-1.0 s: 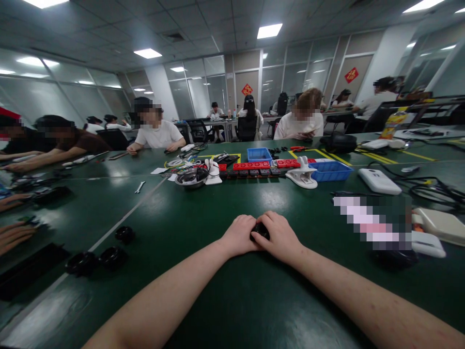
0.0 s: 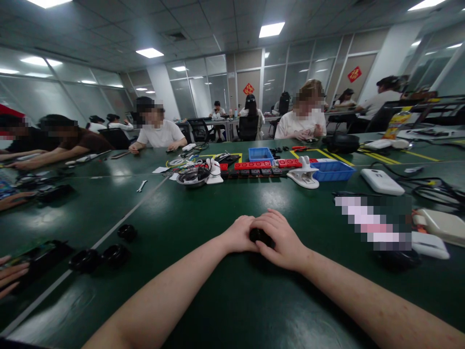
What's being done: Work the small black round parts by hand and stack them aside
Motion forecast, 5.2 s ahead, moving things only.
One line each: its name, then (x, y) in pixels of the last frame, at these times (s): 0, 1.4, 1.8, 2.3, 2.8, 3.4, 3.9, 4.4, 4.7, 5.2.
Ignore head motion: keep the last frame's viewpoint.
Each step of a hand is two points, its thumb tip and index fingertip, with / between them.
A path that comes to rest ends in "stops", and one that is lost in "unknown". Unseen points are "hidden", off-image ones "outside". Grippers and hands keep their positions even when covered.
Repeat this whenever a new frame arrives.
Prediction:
right hand: (259, 242)/(251, 231) (257, 239)/(253, 226) (253, 237)/(256, 226) (262, 238)/(253, 238) (261, 237)/(253, 228) (256, 233)/(261, 228) (263, 241)/(254, 244) (257, 241)/(252, 228) (258, 229)/(261, 220) (267, 238)/(256, 237)

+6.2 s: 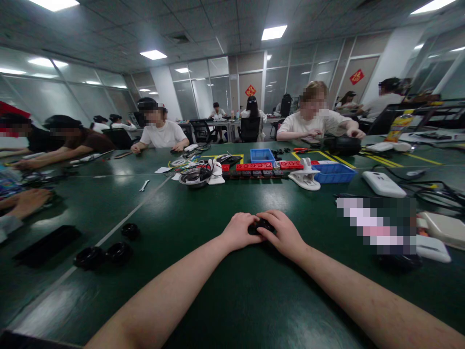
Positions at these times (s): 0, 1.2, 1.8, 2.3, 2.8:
black round ring: (262, 227) (273, 218) (299, 272) hidden hidden
black round threaded part: (254, 229) (255, 221) (272, 218) stops
left hand: (264, 238)/(260, 225) (265, 233)/(251, 211) (252, 256)/(252, 215) (254, 256)/(253, 215) unknown
right hand: (261, 228)/(257, 217) (270, 215)/(270, 212) (301, 282)/(289, 268) unknown

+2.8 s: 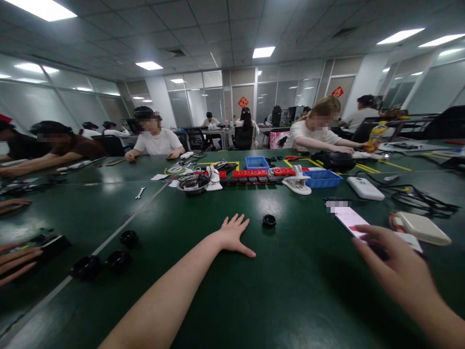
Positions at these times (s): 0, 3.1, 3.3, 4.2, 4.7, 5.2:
black round part with ring: (86, 268) (86, 268) (86, 268) (206, 236) (257, 223) (261, 216)

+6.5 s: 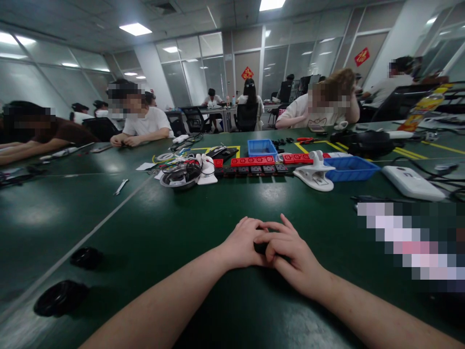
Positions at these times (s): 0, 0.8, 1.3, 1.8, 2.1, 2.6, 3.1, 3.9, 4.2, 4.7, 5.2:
black round part with ring: (261, 247) (274, 242) (263, 243) (275, 243) (275, 244) (264, 249) (277, 246) (260, 252) (263, 254) (276, 246) (268, 254)
left hand: (274, 265)/(276, 242) (273, 259)/(270, 239) (268, 260)/(272, 240) (273, 259)/(272, 223) (278, 260)/(273, 237) (271, 270)/(278, 240) (281, 265)/(271, 241) (269, 268)/(274, 241) (273, 271)/(280, 246) (283, 268)/(274, 241) (272, 271)/(275, 251)
right hand: (277, 256)/(273, 266) (267, 245)/(268, 237) (280, 258)/(270, 269) (268, 248)/(268, 223) (264, 245)/(271, 238) (280, 262)/(278, 279) (265, 244)/(274, 238) (279, 266)/(270, 278) (276, 260)/(267, 268) (264, 245)/(272, 241) (283, 261)/(269, 263)

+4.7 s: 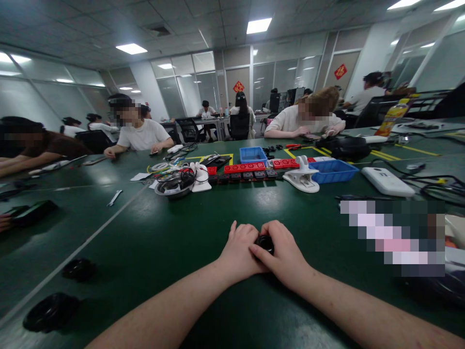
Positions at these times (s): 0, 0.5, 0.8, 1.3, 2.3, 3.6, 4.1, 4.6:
black round part with ring: (264, 243) (255, 251) (260, 250) (262, 243) (261, 245) (261, 247) (256, 250) (261, 248)
left hand: (272, 265)/(264, 241) (263, 269)/(265, 250) (265, 271)/(267, 235) (266, 260)/(262, 236) (268, 268)/(262, 238) (268, 274)/(264, 240) (261, 264)/(266, 245) (267, 271)/(269, 234)
right hand: (253, 244)/(261, 240) (270, 256)/(257, 259) (255, 256)/(250, 241) (256, 244)/(255, 237) (253, 248)/(253, 235) (251, 252)/(257, 241) (264, 253)/(253, 255) (256, 250)/(253, 232)

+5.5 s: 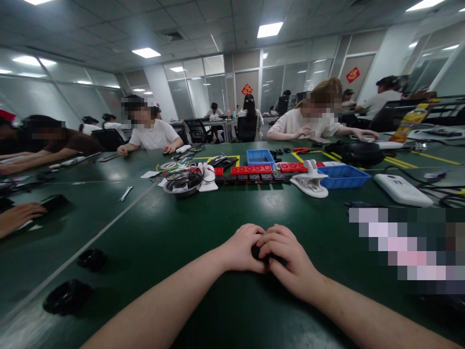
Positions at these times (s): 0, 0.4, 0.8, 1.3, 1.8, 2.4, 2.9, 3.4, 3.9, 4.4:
left hand: (266, 270)/(270, 252) (270, 275)/(276, 239) (276, 272)/(270, 242) (269, 270)/(273, 249) (272, 274)/(275, 240) (270, 266)/(267, 246) (266, 272)/(273, 253) (275, 277)/(276, 234) (274, 271)/(272, 247) (266, 274)/(273, 249)
right hand: (273, 258)/(262, 260) (270, 258)/(256, 249) (258, 251)/(266, 243) (272, 256)/(261, 252) (268, 260)/(258, 249) (260, 251)/(267, 242) (276, 267)/(260, 266) (264, 252)/(261, 237) (261, 249)/(266, 244) (274, 268)/(259, 271)

